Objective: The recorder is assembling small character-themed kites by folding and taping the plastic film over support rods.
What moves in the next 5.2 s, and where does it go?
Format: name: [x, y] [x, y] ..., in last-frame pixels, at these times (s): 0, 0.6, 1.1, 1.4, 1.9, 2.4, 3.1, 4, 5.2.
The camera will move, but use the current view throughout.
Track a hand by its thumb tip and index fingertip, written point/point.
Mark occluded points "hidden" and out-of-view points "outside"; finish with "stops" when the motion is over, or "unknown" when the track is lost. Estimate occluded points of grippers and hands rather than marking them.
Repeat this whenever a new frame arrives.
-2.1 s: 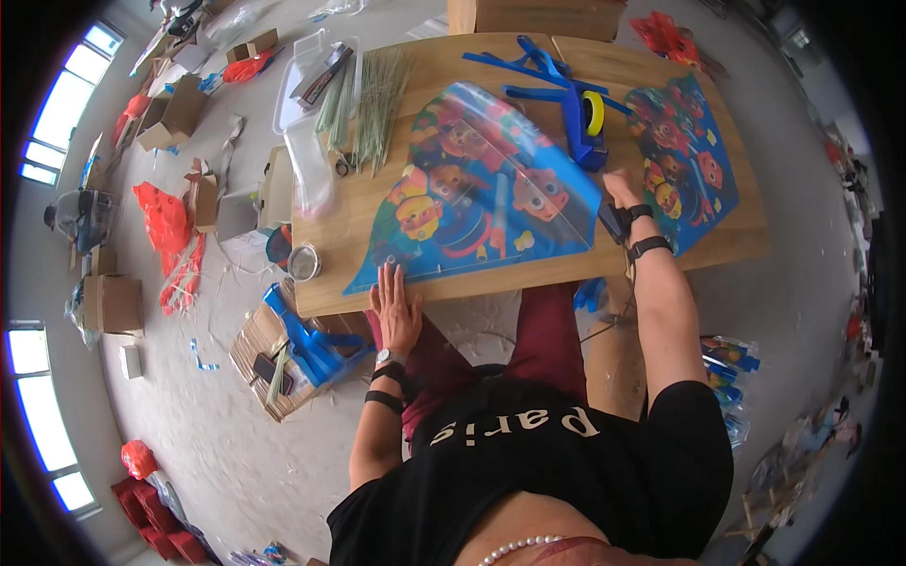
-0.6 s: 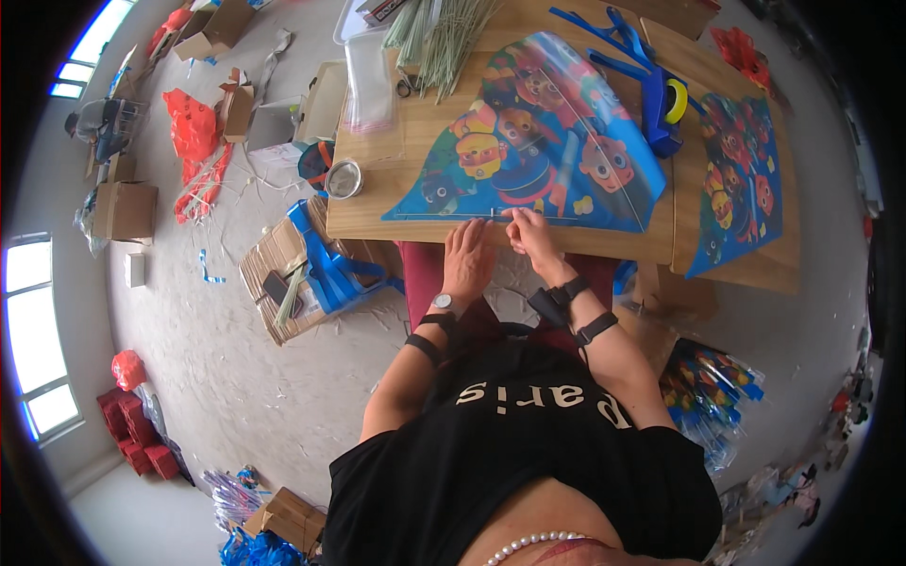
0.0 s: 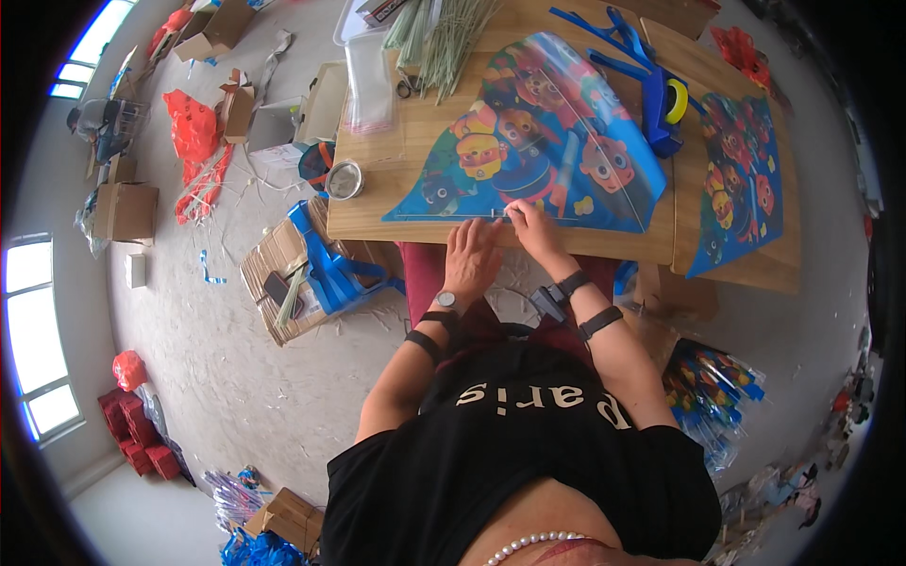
left hand: [499, 254]/[500, 222] [500, 256]/[501, 221] [507, 259]/[506, 222] [504, 258]/[503, 222] [499, 261]/[501, 223] [495, 263]/[498, 224] [482, 251]/[475, 218] unknown
right hand: [507, 211]/[506, 209] [509, 206]/[516, 201] [670, 156]/[673, 156] [678, 136]/[679, 136] [676, 135]/[675, 138] [667, 143]/[664, 146] [532, 192]/[520, 197] [500, 210]/[488, 217] [483, 208]/[495, 200]

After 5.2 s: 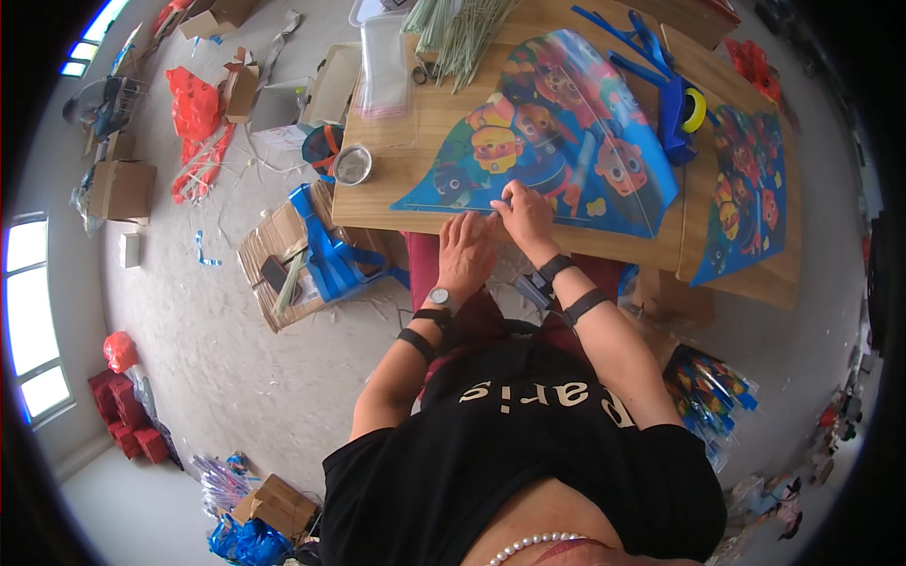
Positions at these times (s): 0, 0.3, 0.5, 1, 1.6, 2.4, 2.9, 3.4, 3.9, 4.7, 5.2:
blue cartoon-print kite: [549, 146] [548, 146] [550, 147] [557, 178] [560, 179] [569, 187] [576, 190] [586, 209] [569, 207] [557, 215] [556, 215]
right hand: [493, 202]/[506, 195] [494, 199]/[505, 196] [509, 198]/[517, 195] [546, 263]/[549, 257] [667, 274]/[644, 273] [576, 261]/[566, 235] [575, 261]/[573, 234] [465, 189]/[454, 151] [427, 202]/[424, 186] [402, 248]/[398, 236] [401, 246]/[400, 236]

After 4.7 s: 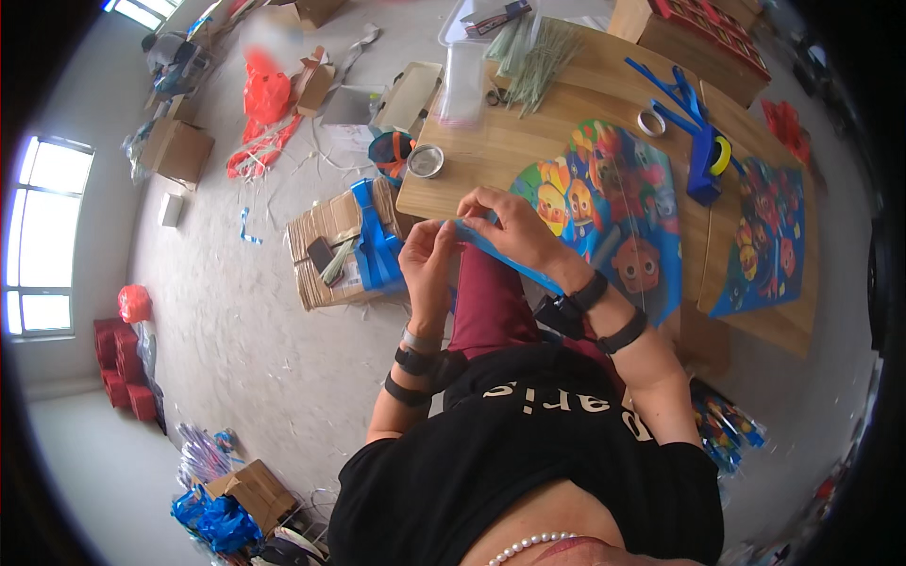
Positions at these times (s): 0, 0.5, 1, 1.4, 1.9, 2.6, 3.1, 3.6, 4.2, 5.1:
blue cartoon-print kite: [602, 215] [601, 213] [600, 214] [603, 215] [601, 216] [599, 215] [599, 215] [601, 215] [613, 211] [582, 190]
right hand: [470, 222]/[469, 211] [470, 220]/[470, 211] [470, 219]/[471, 212] [470, 216]/[473, 209] [475, 207]/[469, 195] [471, 216]/[471, 210] [470, 215]/[472, 208] [472, 213]/[474, 206] [475, 199]/[473, 188] [664, 301]/[646, 283]

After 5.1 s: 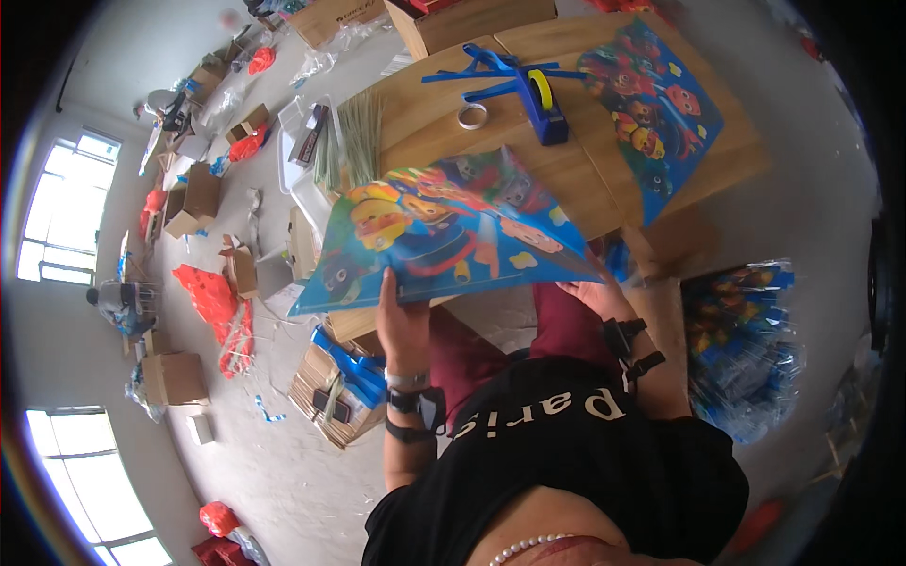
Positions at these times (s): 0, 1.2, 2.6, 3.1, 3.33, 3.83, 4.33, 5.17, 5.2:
blue cartoon-print kite: [439, 233] [432, 264] [469, 211] [452, 212] [454, 211] [452, 203] [454, 205] [451, 212] [451, 212]
left hand: [385, 274]/[396, 262] [301, 252]/[309, 243] [480, 208]/[457, 185] [471, 200]/[451, 178] [437, 180]/[426, 173] [373, 168]/[370, 168] [371, 180]/[372, 181] [495, 283]/[488, 268] [499, 283]/[493, 269]
right hand: [591, 252]/[570, 247] [605, 237]/[619, 190] [597, 238]/[600, 217] [524, 234]/[518, 207] [523, 233]/[517, 205] [519, 232]/[512, 204] [520, 229]/[513, 201] [551, 223]/[543, 230] [551, 229]/[544, 236]

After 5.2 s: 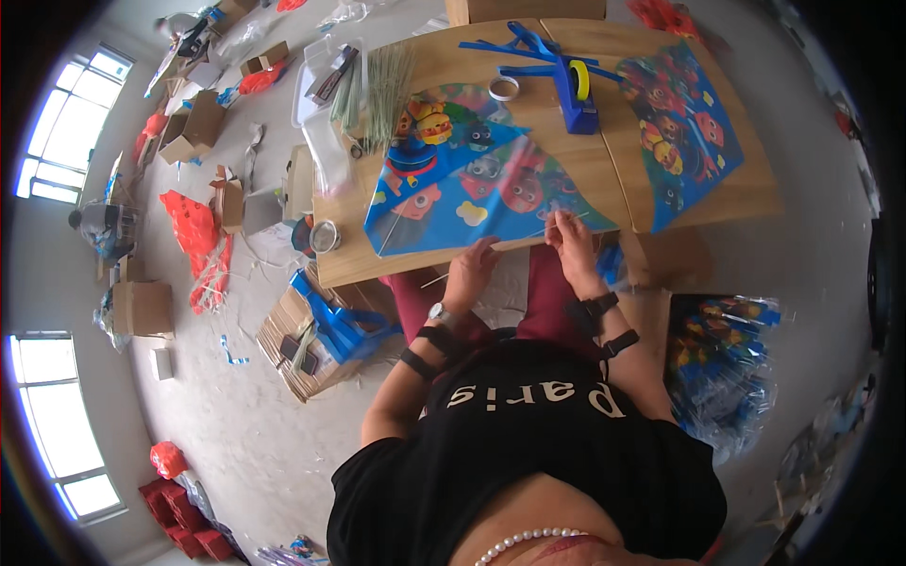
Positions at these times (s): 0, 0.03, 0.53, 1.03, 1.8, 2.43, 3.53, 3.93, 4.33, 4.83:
thin pale support rod: [501, 252] [502, 251] [525, 278] [527, 274] [529, 239] stops
left hand: [494, 255]/[490, 240] [499, 257]/[495, 241] [392, 191]/[370, 184] [384, 182]/[375, 189] [505, 246]/[505, 241] [503, 249]/[505, 243] [517, 236]/[518, 230] [516, 230]/[515, 219] stops
right hand: [561, 208]/[552, 214] [560, 214]/[551, 220] [589, 245]/[581, 249] [589, 244]/[581, 247] [573, 221]/[564, 224] [579, 235]/[576, 232] [601, 245]/[595, 221] stops

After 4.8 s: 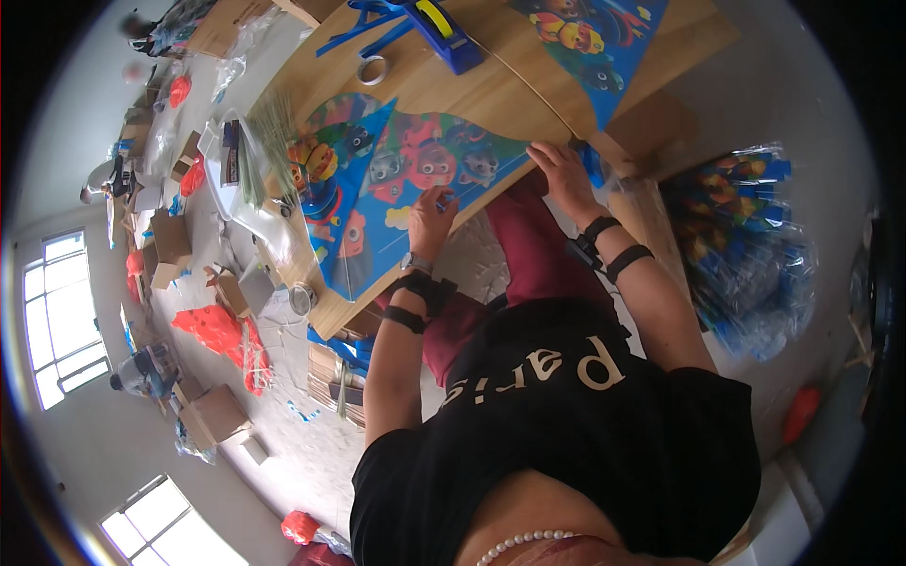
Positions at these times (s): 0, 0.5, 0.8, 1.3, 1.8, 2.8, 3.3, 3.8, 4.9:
left hand: [456, 202]/[449, 193] [453, 210]/[449, 196] [438, 227]/[430, 214] [431, 265]/[406, 243] [434, 261]/[406, 240] [419, 274]/[394, 257] stops
right hand: [552, 172]/[531, 148] [551, 170]/[532, 148] [551, 169]/[528, 149] [555, 167]/[532, 144] [557, 157]/[537, 133] stops

